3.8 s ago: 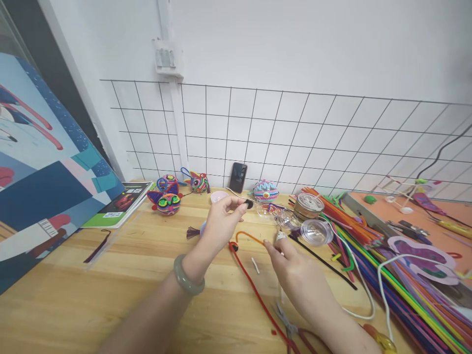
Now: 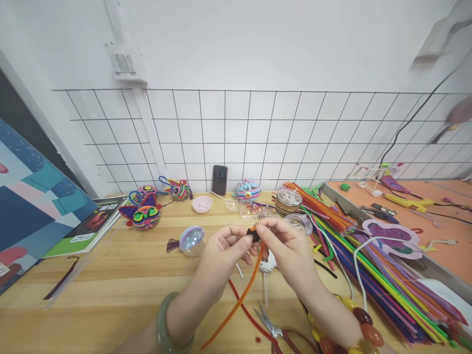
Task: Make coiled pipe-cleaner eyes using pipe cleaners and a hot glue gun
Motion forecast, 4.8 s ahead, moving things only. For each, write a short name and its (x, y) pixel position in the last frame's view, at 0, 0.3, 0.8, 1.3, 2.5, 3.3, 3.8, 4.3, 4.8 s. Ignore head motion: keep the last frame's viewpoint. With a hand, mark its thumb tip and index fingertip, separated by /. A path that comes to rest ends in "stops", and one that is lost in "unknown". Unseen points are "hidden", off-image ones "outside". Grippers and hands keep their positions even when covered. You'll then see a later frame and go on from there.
orange pipe cleaner: (245, 292) (247, 293) (248, 293) (246, 292) (247, 288) (242, 285) stops

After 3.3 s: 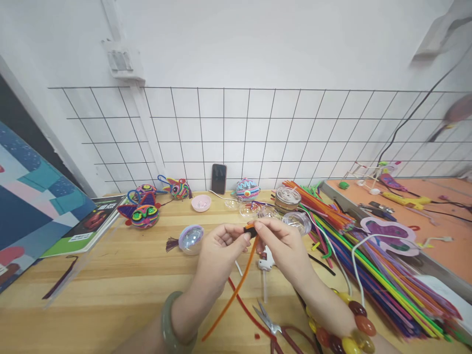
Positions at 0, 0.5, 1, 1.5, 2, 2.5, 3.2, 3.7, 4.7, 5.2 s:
left hand: (252, 235)/(245, 233) (253, 235)/(245, 231) (252, 236)/(245, 231) (253, 235)/(244, 230) (250, 233)/(239, 225) (249, 232)/(231, 218) (250, 232)/(232, 217) (251, 235)/(234, 218) (250, 231)/(233, 213) (243, 225)/(234, 215)

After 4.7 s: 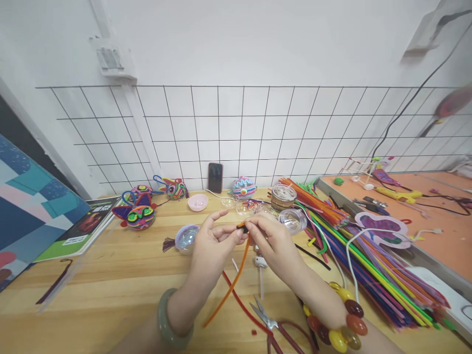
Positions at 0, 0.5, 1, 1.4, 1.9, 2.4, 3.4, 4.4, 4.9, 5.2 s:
orange pipe cleaner: (237, 277) (239, 278) (240, 279) (239, 281) (243, 271) (237, 278) (257, 284) (243, 281) (242, 284) (256, 286)
left hand: (244, 229)/(228, 212) (238, 224)/(229, 214) (232, 219)/(229, 214) (240, 226)/(230, 215) (235, 222)/(223, 209) (233, 223)/(222, 209) (238, 224)/(234, 213) (237, 227)/(227, 212) (239, 228)/(229, 215) (236, 222)/(234, 215)
right hand: (249, 225)/(244, 233) (249, 228)/(243, 234) (248, 227)/(243, 233) (248, 229)/(241, 234) (246, 224)/(239, 223) (240, 229)/(240, 227) (243, 235)/(247, 242) (241, 234)/(242, 233) (241, 235)/(244, 237) (246, 239)/(249, 245)

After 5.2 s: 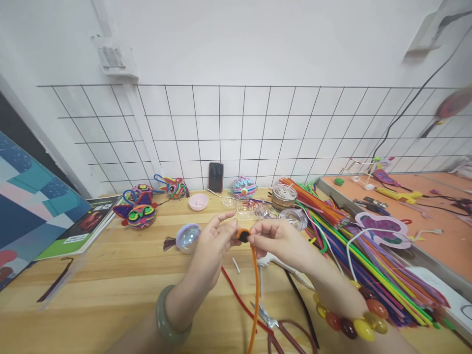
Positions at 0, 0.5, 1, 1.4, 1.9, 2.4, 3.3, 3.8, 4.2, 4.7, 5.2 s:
black pipe-cleaner coil: (244, 236) (244, 247) (241, 239) (240, 240) (243, 245) (238, 238) (239, 238) (241, 237) (242, 238) (235, 234) (236, 234)
orange pipe cleaner: (257, 284) (264, 292) (256, 289) (257, 287) (264, 293) (260, 287) (257, 286) (256, 283) (256, 286) (251, 283) (240, 278)
left hand: (237, 221)/(236, 214) (250, 238)/(243, 223) (242, 229)/(234, 219) (242, 227)/(237, 218) (249, 236)/(243, 225) (241, 229)/(234, 218) (241, 227)/(233, 216) (237, 220)/(234, 216) (244, 231)/(235, 218) (235, 225)/(226, 210) (235, 225)/(227, 212)
right hand: (247, 238)/(250, 244) (248, 248)/(249, 251) (241, 240)/(247, 248) (244, 242)/(248, 249) (245, 246)/(250, 254) (244, 239)/(245, 247) (245, 240)/(245, 249) (246, 240)/(248, 248) (246, 241)/(248, 248) (240, 239)/(241, 247) (238, 240)/(240, 247)

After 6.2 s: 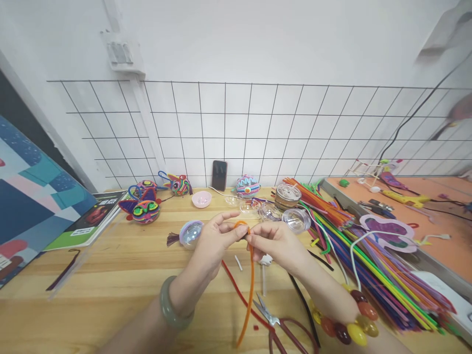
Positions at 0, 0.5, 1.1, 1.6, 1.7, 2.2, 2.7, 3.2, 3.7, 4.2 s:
black pipe-cleaner coil: (245, 235) (243, 222) (240, 223) (242, 225) (243, 226) (244, 230) stops
orange pipe cleaner: (252, 277) (244, 264) (250, 266) (250, 274) (249, 277) (254, 269) (253, 273) (250, 274) (244, 270) (236, 266)
left hand: (247, 227)/(241, 213) (243, 224)/(235, 208) (241, 225)/(231, 203) (244, 228)/(234, 202) (244, 228)/(234, 201) (245, 232)/(238, 203) (249, 234)/(242, 205) (250, 234)/(241, 206) (248, 230)/(237, 207) (251, 233)/(243, 214)
right hand: (245, 237)/(250, 248) (246, 230)/(247, 237) (254, 224)/(251, 217) (255, 226)/(250, 219) (255, 227)/(248, 217) (253, 229)/(249, 228) (254, 227)/(252, 229) (252, 227)/(251, 230) (257, 221)/(256, 223) (254, 223)/(254, 226)

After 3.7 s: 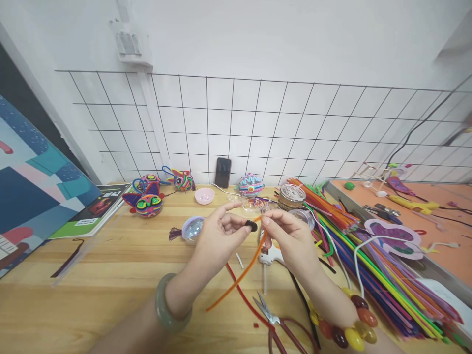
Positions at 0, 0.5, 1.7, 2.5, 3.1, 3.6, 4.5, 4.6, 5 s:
orange pipe cleaner: (249, 267) (241, 263) (239, 263) (238, 273) (240, 251) (244, 245) (245, 269) (255, 270) (241, 267)
left hand: (254, 228)/(243, 204) (257, 231)/(248, 211) (251, 224)/(248, 207) (246, 219)/(240, 205) stops
right hand: (263, 220)/(262, 221) (260, 222)/(259, 224) (257, 226)/(257, 229) (252, 228)/(250, 220) (252, 227)/(248, 221) (254, 225)/(252, 227) stops

